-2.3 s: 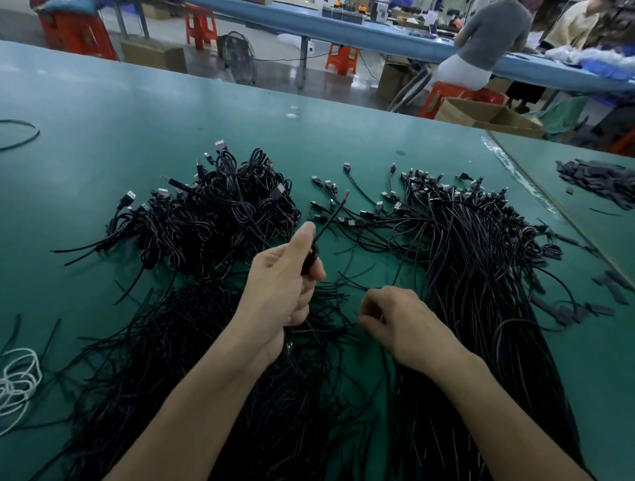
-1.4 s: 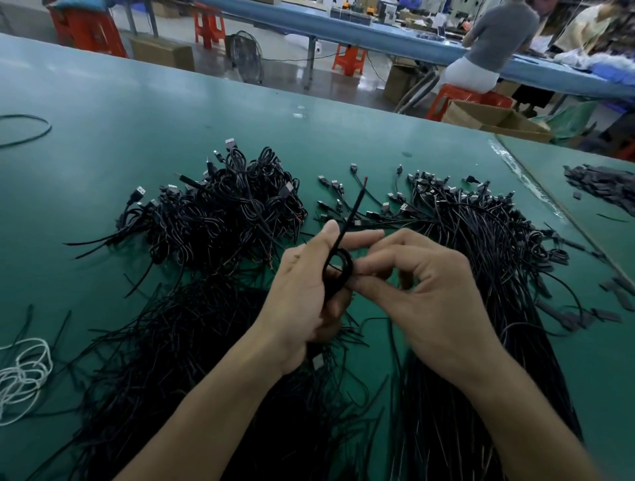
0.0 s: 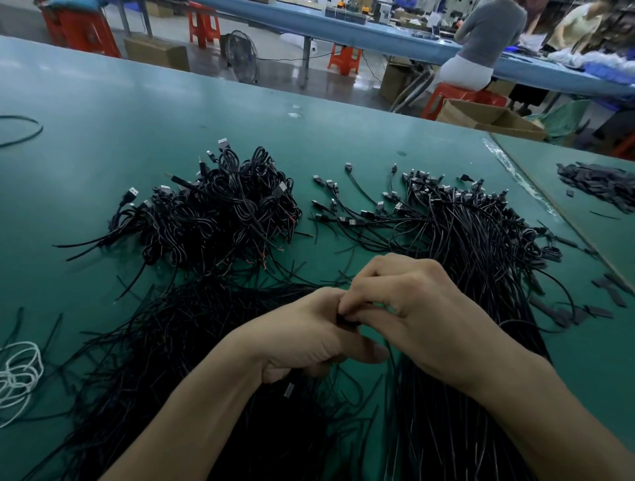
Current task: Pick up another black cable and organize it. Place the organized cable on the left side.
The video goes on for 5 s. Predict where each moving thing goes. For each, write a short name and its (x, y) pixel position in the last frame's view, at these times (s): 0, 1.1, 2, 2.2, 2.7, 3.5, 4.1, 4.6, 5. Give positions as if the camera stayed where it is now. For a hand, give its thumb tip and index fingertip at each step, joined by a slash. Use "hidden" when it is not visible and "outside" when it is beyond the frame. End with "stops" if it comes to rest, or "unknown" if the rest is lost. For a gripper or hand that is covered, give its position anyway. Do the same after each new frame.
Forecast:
black USB cable: (343, 319) (352, 266) (368, 269) (353, 280) (381, 299) (359, 286) (232, 180) hidden hidden
black USB cable: hidden hidden hidden hidden hidden hidden hidden (371, 287) (352, 240)
left hand: (383, 356)/(373, 340) (339, 261)/(359, 222) (343, 236)/(392, 273) (375, 268)/(374, 280) (365, 306)/(396, 296) (355, 294)/(355, 296) (242, 178)/(228, 165) (339, 259)/(361, 207) (325, 230)/(299, 260)
right hand: (346, 312)/(335, 313) (365, 276)/(382, 273) (371, 276)/(388, 274) (362, 292)/(375, 290) (387, 262)/(413, 262) (361, 298)/(382, 292) (389, 269)/(389, 265) (351, 264)/(347, 244) (409, 243)/(392, 257)

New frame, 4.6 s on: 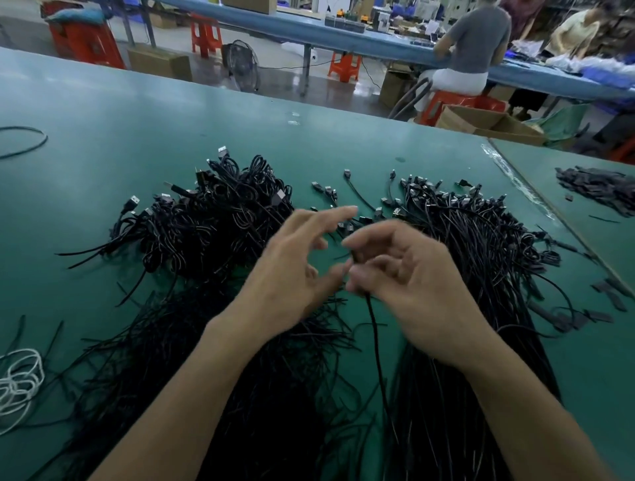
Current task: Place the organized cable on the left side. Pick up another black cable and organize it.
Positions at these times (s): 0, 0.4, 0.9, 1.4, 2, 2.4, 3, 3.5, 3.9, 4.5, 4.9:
black USB cable: (365, 293) (347, 247) (375, 236) (301, 290) (299, 287) (328, 299) (330, 303) (334, 309) (337, 310) (297, 292) (317, 286)
left hand: (335, 265)/(356, 213) (320, 236)/(295, 266) (357, 282)/(311, 338) (292, 228)/(321, 254) (315, 219)/(335, 258) (340, 248)/(356, 315) (340, 255)/(357, 314) (354, 262)/(326, 325) (336, 258)/(378, 292) (292, 241)/(298, 294) (311, 245)/(325, 309)
right hand: (346, 270)/(341, 250) (403, 249)/(386, 263) (452, 225)/(433, 236) (343, 298)/(335, 316) (327, 289)/(325, 314) (340, 257)/(342, 264) (338, 296)/(340, 304) (348, 287)/(357, 285) (327, 275)/(335, 273) (376, 317)/(365, 308) (381, 286)/(371, 289)

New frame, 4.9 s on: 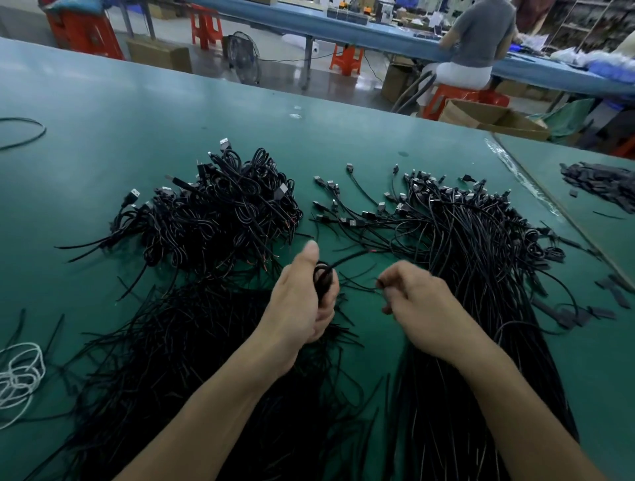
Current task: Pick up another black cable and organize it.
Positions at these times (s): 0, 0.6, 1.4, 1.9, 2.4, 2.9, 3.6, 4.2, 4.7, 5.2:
black USB cable: (321, 282) (330, 276) (323, 314) (339, 314) (349, 314) (345, 316) (362, 252) (352, 266) (357, 272) (347, 275)
black twist tie: (363, 288) (320, 275) hidden hidden hidden hidden hidden hidden hidden hidden
left hand: (315, 239)/(329, 305) (313, 225)/(359, 273) (336, 276)/(323, 314) (379, 364)/(382, 338) (368, 361)/(377, 341) (358, 352)/(355, 335) (369, 269)/(364, 253) (329, 227)/(344, 237) (358, 279)/(353, 283) (340, 235)/(335, 263)
right hand: (385, 282)/(374, 285) (336, 280)/(338, 254) (340, 302)/(330, 302) (336, 304)/(330, 290) (336, 325)/(326, 305) (332, 317)/(335, 318) (373, 257)/(367, 269) (350, 270)/(354, 292) (359, 266)/(358, 274) (351, 276)/(351, 287)

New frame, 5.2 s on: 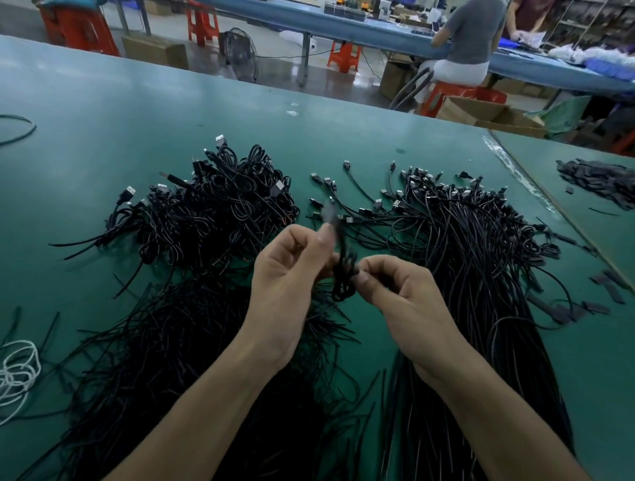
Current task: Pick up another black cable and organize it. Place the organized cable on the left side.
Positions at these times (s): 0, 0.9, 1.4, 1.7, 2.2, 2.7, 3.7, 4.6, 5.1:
black USB cable: (343, 272) (346, 266) (305, 223) (226, 174) (203, 175) hidden hidden hidden hidden
black USB cable: hidden hidden hidden hidden hidden (339, 277) (340, 276) (351, 282) (317, 290)
left hand: (336, 232)/(332, 259) (363, 273)/(347, 249) (316, 247)/(306, 206) (240, 179)/(215, 158) (200, 171)/(202, 165) (338, 249)/(347, 235) (334, 259)/(312, 291) (359, 244)/(365, 310) (315, 216)/(346, 219)
right hand: (348, 272)/(348, 283) (346, 276)/(337, 282) (372, 267)/(374, 273) (397, 285)/(405, 278) (415, 281)/(415, 283) (328, 275)/(333, 301) (357, 270)/(345, 281) (354, 257)/(360, 277) (325, 306)/(337, 332)

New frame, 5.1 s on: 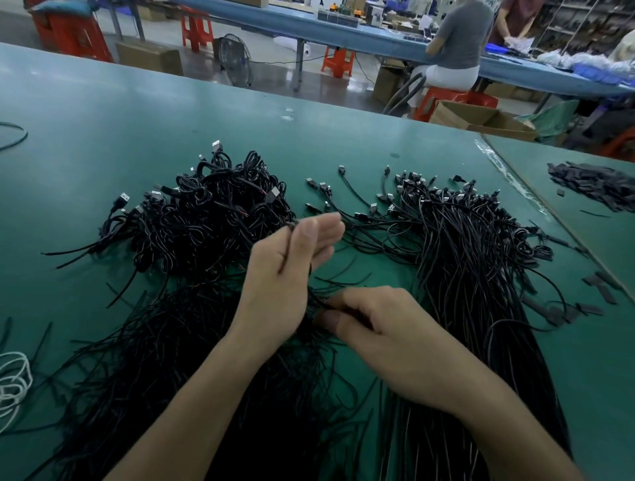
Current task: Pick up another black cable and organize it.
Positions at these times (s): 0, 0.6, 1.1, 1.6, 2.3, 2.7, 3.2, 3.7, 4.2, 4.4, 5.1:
black USB cable: (314, 296) (306, 278) (339, 306) (321, 310) (337, 309) (298, 262) (292, 264) (324, 280) (322, 269) (318, 269) (323, 307)
black twist tie: hidden hidden hidden hidden hidden hidden hidden (354, 267) (306, 270) (305, 271) hidden
left hand: (311, 222)/(342, 225) (300, 201)/(341, 232) (355, 253)/(360, 322) (358, 258)/(308, 305) (344, 246)/(375, 304) (298, 223)/(301, 279) (280, 226)/(307, 284) (324, 250)/(318, 276) (306, 222)/(352, 272) (299, 222)/(349, 263) (346, 287)/(330, 307)
right hand: (322, 312)/(334, 338) (330, 273)/(328, 301) (345, 298)/(348, 305) (346, 281)/(348, 283) (340, 270)/(343, 268) (340, 305)/(349, 310) (356, 314)/(364, 320) (361, 283)/(356, 272) (334, 288)/(326, 279) (332, 287)/(330, 284) (332, 287)/(334, 296)

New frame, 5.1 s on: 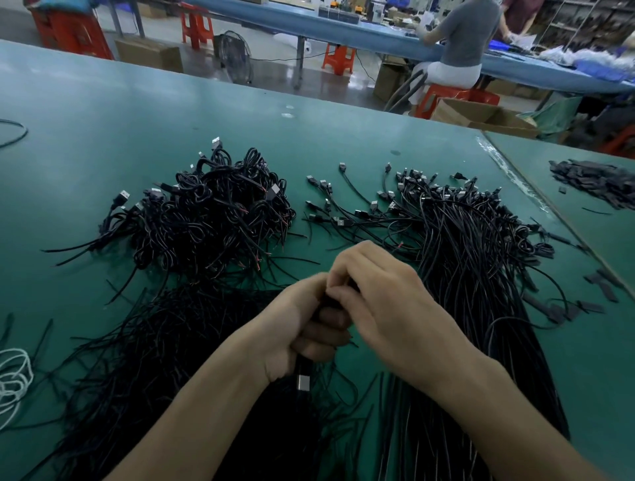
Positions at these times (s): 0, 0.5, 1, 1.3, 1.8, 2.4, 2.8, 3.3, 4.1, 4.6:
black USB cable: (323, 305) (338, 320) (342, 313) (341, 284) (354, 252) (364, 276) (355, 263) (364, 267) (375, 277) (352, 270)
left hand: (346, 285)/(330, 305) (368, 365)/(363, 346) (363, 349)/(363, 342) (356, 297)/(386, 270) (355, 261)/(356, 255) (382, 277)/(377, 293) (323, 236)/(375, 281) (361, 283)/(366, 262) (337, 267)/(369, 246) (363, 285)/(353, 231)
right hand: (332, 285)/(334, 294) (332, 315)/(335, 318) (335, 310)/(336, 305) (351, 270)/(356, 271) (365, 267)/(379, 256) (365, 270)/(390, 264) (355, 278)/(368, 277) (361, 286)/(378, 284) (379, 278)/(390, 265) (364, 278)/(389, 275)

